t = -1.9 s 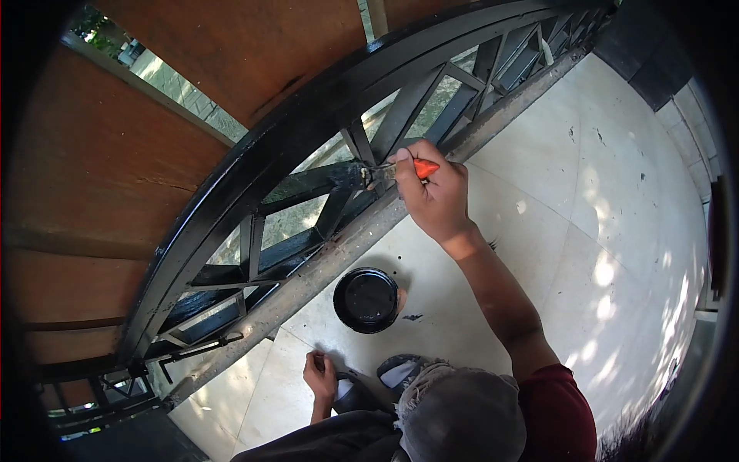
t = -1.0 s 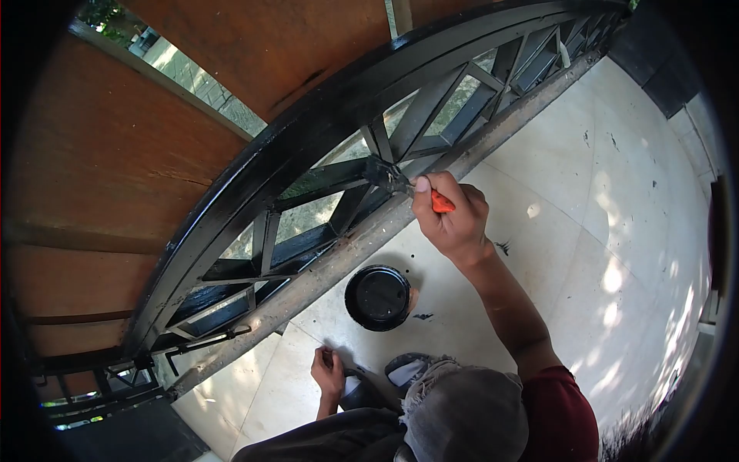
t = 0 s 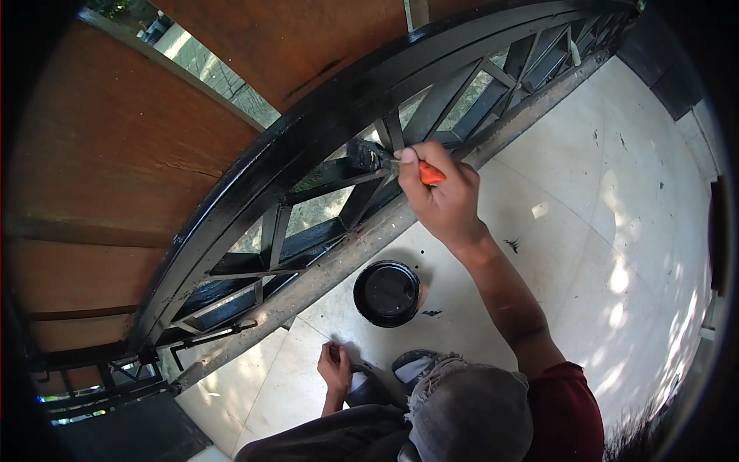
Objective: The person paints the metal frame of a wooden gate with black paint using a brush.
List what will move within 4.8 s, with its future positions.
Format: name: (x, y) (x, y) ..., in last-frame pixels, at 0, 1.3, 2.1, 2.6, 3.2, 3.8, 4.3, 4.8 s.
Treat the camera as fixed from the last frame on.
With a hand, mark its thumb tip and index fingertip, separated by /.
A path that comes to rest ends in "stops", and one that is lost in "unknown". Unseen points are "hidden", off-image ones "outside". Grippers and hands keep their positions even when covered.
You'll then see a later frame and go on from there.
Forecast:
paintbrush with orange-tipped handle: (394, 163) (398, 185) (381, 189) (383, 195) (395, 205) (428, 300) (422, 322) (381, 326)
left hand: (341, 348)/(338, 346) (341, 348)/(338, 346) (295, 322)/(291, 322) (352, 352)/(347, 346) (351, 346)/(345, 348) (348, 346)/(343, 347) (236, 369)/(238, 371) unknown
right hand: (392, 162)/(398, 165) (399, 180)/(405, 182) (392, 174)/(391, 178) (397, 189)/(400, 188) (402, 200)/(404, 200) (433, 308)/(437, 284) (435, 337)/(428, 325) (393, 333)/(409, 319)

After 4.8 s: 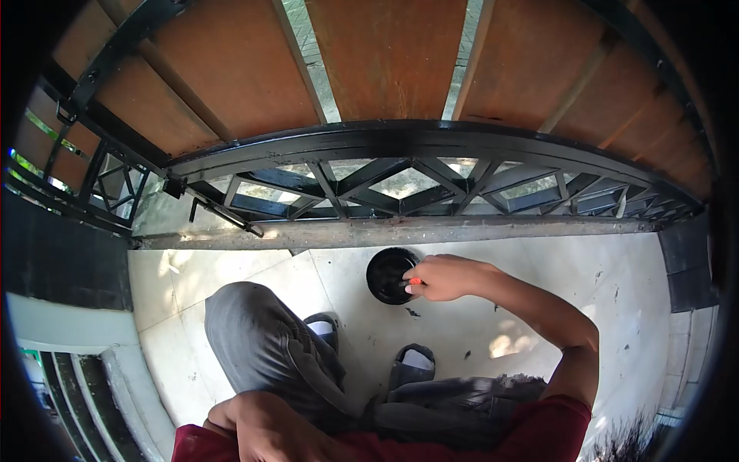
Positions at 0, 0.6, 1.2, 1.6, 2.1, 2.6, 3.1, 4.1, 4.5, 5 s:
paintbrush with orange-tipped handle: (403, 282) (399, 287) (408, 294) (402, 291) (396, 279) (396, 268) (400, 265) (390, 272) (394, 263) (447, 270)
left hand: outside (309, 446)/(271, 458) outside outside outside/(336, 454) (370, 443)/(398, 421) (358, 394)/(374, 363) (149, 382)/(153, 375) (119, 159)/(129, 142) (108, 168)/(131, 137)
right hand: (410, 289)/(422, 289) (408, 292)/(408, 281) (417, 297)/(416, 285) (415, 295)/(410, 285) (405, 281)/(399, 274) (399, 270)/(399, 263) (395, 269)/(403, 263) (383, 269)/(394, 267) (393, 261)/(399, 258) (462, 260)/(460, 263)

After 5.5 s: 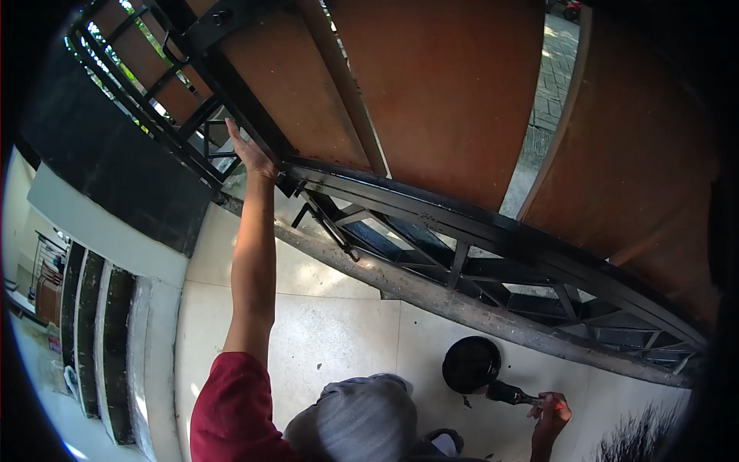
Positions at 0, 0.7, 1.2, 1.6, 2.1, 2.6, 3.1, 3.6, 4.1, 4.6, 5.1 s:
paintbrush with orange-tipped handle: (525, 398) (556, 390) (581, 347) (504, 266) (400, 224) (152, 63) (177, 71) outside (591, 423) (582, 353) (590, 328)
left hand: (224, 121)/(261, 104) (203, 170)/(225, 127) (267, 245)/(272, 249) (245, 303)/(237, 296) (245, 304)/(237, 296) (244, 305)/(237, 295) (245, 306)/(239, 296) (247, 306)/(242, 299) (287, 297)/(279, 291) (393, 320)/(391, 298) (391, 318)/(390, 296)
right hand: (550, 395)/(541, 398) (584, 397)/(571, 403) (612, 352)/(602, 333) (571, 234)/(529, 235) (413, 230)/(377, 252) (93, 75)/(122, 24) (121, 79)/(135, 92) unknown

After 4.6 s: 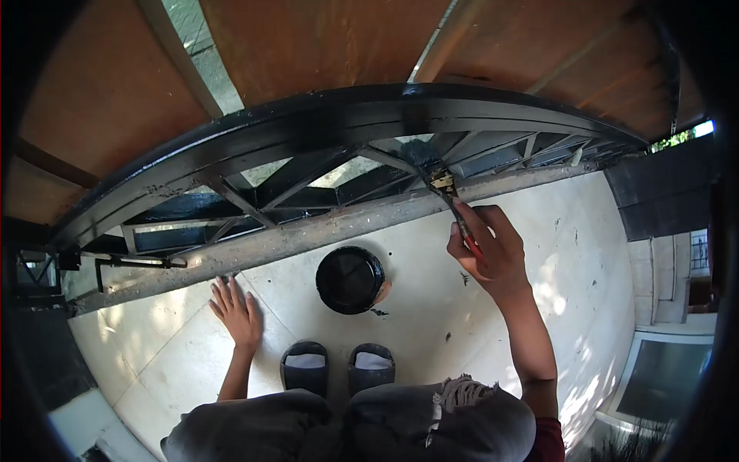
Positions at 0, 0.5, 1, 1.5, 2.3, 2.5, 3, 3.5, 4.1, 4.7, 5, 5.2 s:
paintbrush with orange-tipped handle: (451, 202) (443, 171) (436, 176) (437, 178) (428, 183) (429, 183) (440, 170) (438, 174) (434, 172) (439, 168) (428, 172) (431, 184)
right hand: (454, 230)/(456, 203) (445, 208)/(442, 186) (433, 210)/(438, 207) (439, 215)/(443, 214) (441, 209)/(440, 206) (444, 210)/(443, 209) (450, 207)/(449, 207) (449, 207)/(443, 202) (432, 195)/(444, 208) (442, 196)/(450, 210) (441, 205)/(439, 208) (444, 205)/(439, 203)

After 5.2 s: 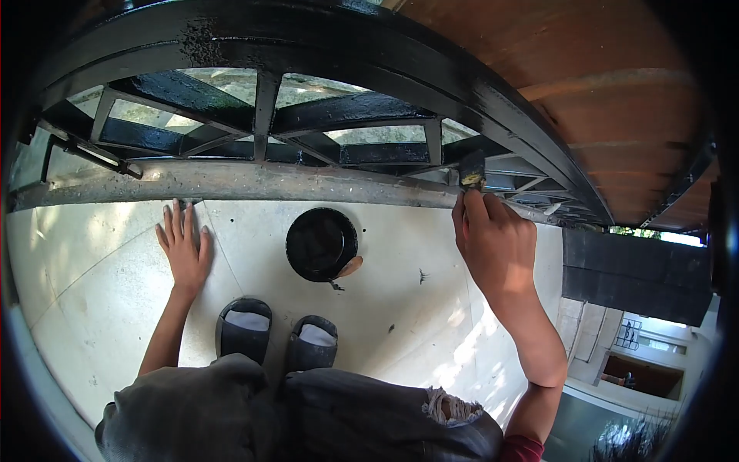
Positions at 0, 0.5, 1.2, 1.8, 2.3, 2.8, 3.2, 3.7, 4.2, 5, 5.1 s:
paintbrush with orange-tipped handle: (472, 182) (461, 170) (460, 173) (482, 179) (483, 197) (487, 201) (479, 202) (466, 206) (479, 186) (514, 228) (501, 234)
right hand: (475, 205)/(475, 203) (460, 198)/(463, 200) (460, 193)/(464, 194) (477, 197)/(487, 206) (486, 222)/(491, 233) (488, 223)/(491, 230) (478, 230)/(479, 233) (467, 229)/(468, 228) (471, 218)/(474, 220) (501, 237)/(510, 251) (494, 232)/(505, 243)

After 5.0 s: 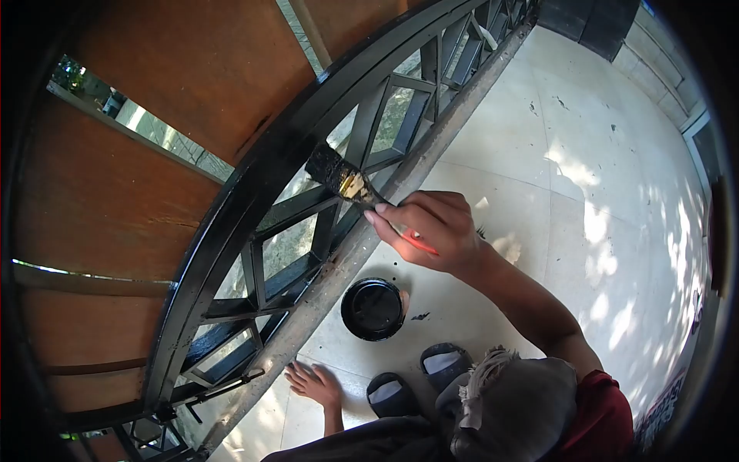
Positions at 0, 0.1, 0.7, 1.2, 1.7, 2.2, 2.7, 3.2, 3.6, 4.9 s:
paintbrush with orange-tipped handle: (369, 199) (382, 207) (360, 184) (377, 273) (460, 264) (479, 234) (478, 205) (430, 202) (439, 213) (452, 237)
round black paint container: (373, 308) (373, 308) (373, 308) (373, 308) (380, 302) (416, 281) (451, 248) stops
left hand: (314, 366)/(293, 363) (314, 366)/(293, 363) (315, 367)/(293, 362) (359, 354)/(324, 336) (381, 328)/(345, 286) (412, 305)/(382, 262) (442, 274)/(412, 233) (371, 346)/(323, 332) (411, 328)/(388, 311) (348, 335)/(368, 308)
right hand: (376, 217)/(389, 219) (379, 212)/(390, 211) (370, 205)/(380, 212) (385, 274)/(391, 275) (469, 268)/(474, 268) (485, 236)/(491, 235) (487, 204)/(494, 198) (433, 197)/(442, 188) (438, 204)/(439, 189) (458, 232)/(460, 224)

